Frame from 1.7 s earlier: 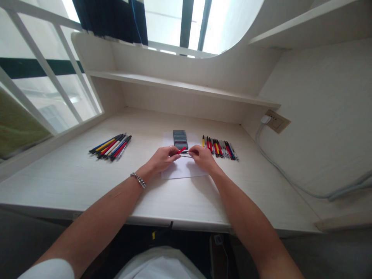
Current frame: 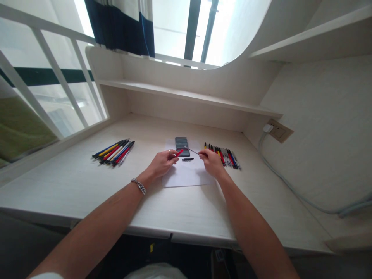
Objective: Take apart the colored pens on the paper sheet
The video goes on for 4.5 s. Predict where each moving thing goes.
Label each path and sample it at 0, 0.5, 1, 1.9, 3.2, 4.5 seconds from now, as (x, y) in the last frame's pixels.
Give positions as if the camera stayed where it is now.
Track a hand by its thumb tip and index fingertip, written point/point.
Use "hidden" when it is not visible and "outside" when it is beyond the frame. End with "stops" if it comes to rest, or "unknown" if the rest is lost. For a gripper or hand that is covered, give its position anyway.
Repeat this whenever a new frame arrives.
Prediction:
red pen barrel: (178, 154) (177, 156) (182, 162) (177, 154) (182, 160) (182, 160)
thin ink refill: (196, 153) (196, 154) (189, 159) (180, 146) (194, 152) (194, 154)
left hand: (179, 159)/(180, 158) (178, 160)/(179, 158) (181, 166)/(184, 164) (179, 158)/(179, 158) (183, 165)/(184, 162) (181, 165)/(183, 162)
right hand: (201, 156)/(197, 156) (201, 156)/(197, 156) (190, 159)/(188, 156) (194, 159)/(191, 159) (204, 148)/(201, 149) (202, 149)/(199, 152)

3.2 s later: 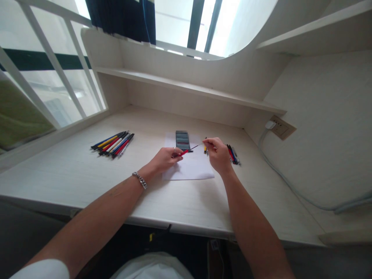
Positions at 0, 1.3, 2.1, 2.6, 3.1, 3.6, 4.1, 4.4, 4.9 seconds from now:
black pen grip tip: (189, 151) (189, 151) (189, 151) (187, 153) (205, 144) (203, 146) (201, 149) (196, 153) (195, 156)
right hand: (206, 142)/(203, 143) (204, 144)/(200, 146) (190, 153)/(189, 152) (189, 154)/(189, 154) (208, 144)/(206, 142) (207, 145)/(204, 144) (203, 148)/(200, 146) (196, 152)/(192, 151) (193, 154)/(191, 155)

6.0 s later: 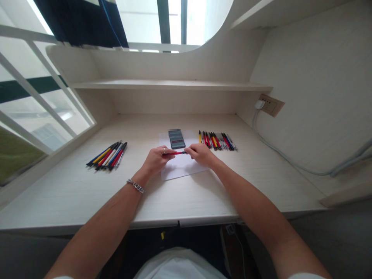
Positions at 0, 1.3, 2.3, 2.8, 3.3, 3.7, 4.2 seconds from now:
red pen barrel: (174, 153) (177, 154) (179, 149) (179, 150) (179, 152) (181, 154) (213, 135)
black pen grip tip: (185, 153) (187, 154) (191, 147) (190, 148) (190, 153) (196, 154) (205, 154)
left hand: (175, 156)/(177, 153) (177, 156)/(176, 155) (177, 154)/(175, 150) (175, 153)/(173, 150) (175, 153)/(173, 150) (181, 156)/(178, 146) (178, 155)/(176, 147)
right hand: (185, 149)/(188, 157) (184, 150)/(187, 158) (188, 148)/(189, 148) (189, 150)/(188, 150) (189, 151)/(190, 159) (181, 155)/(178, 154) (218, 119)/(214, 138)

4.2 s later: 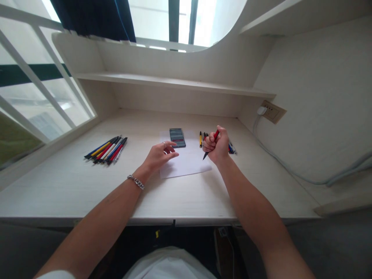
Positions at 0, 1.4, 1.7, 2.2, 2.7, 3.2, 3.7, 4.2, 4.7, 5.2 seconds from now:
red pen barrel: (215, 137) (214, 135) (216, 136) (215, 136) (214, 136) (214, 136) (201, 143) (208, 142) stops
black pen grip tip: (206, 155) (202, 153) (205, 154) (205, 155) (203, 155) (201, 154) (190, 145) (195, 150) (197, 149) (198, 149)
left hand: (178, 154)/(177, 146) (175, 153)/(175, 151) (175, 152)/(175, 150) (175, 153)/(175, 151) (176, 154)/(176, 152) (176, 154)/(176, 153) (176, 156)/(176, 154) (176, 162)/(177, 156) stops
right hand: (221, 122)/(216, 140) (224, 122)/(211, 137) (226, 123)/(212, 138) (225, 122)/(210, 136) (224, 122)/(212, 138) (213, 124)/(207, 137) (201, 138)/(196, 143) (195, 148)/(196, 149) (197, 150)/(197, 151) (200, 150)/(199, 152)

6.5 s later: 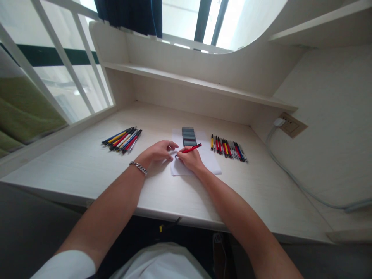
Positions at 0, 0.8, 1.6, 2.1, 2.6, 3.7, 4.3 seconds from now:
red pen barrel: (192, 149) (199, 146) (198, 145) (199, 147) (250, 148) hidden (248, 155)
black pen grip tip: (179, 155) (187, 148) (184, 146) (185, 146) (241, 140) hidden (244, 146)
left hand: (172, 159)/(178, 149) (184, 151)/(183, 153) (179, 149)/(179, 150) (181, 148)/(180, 146) (181, 150)/(181, 148) (165, 145)/(165, 146) (137, 144)/(131, 144)
right hand: (179, 155)/(179, 156) (200, 135)/(199, 143) (204, 138)/(203, 143) (202, 149)/(201, 150) (253, 151)/(251, 151) (237, 149)/(235, 148) (215, 153)/(212, 153)

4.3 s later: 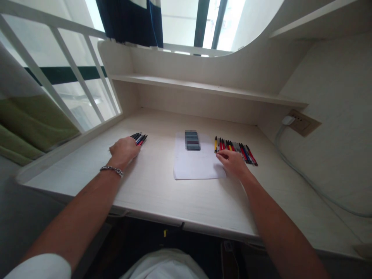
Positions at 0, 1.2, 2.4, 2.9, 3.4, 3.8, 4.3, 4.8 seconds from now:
left hand: (141, 149)/(136, 149) (193, 156)/(193, 156) stops
right hand: (218, 155)/(215, 156) (215, 160)/(212, 161) (204, 156)/(202, 156) (202, 154)/(202, 161) (203, 150)/(201, 157) (203, 150)/(202, 157) (201, 154)/(201, 152) (202, 153)/(201, 155)

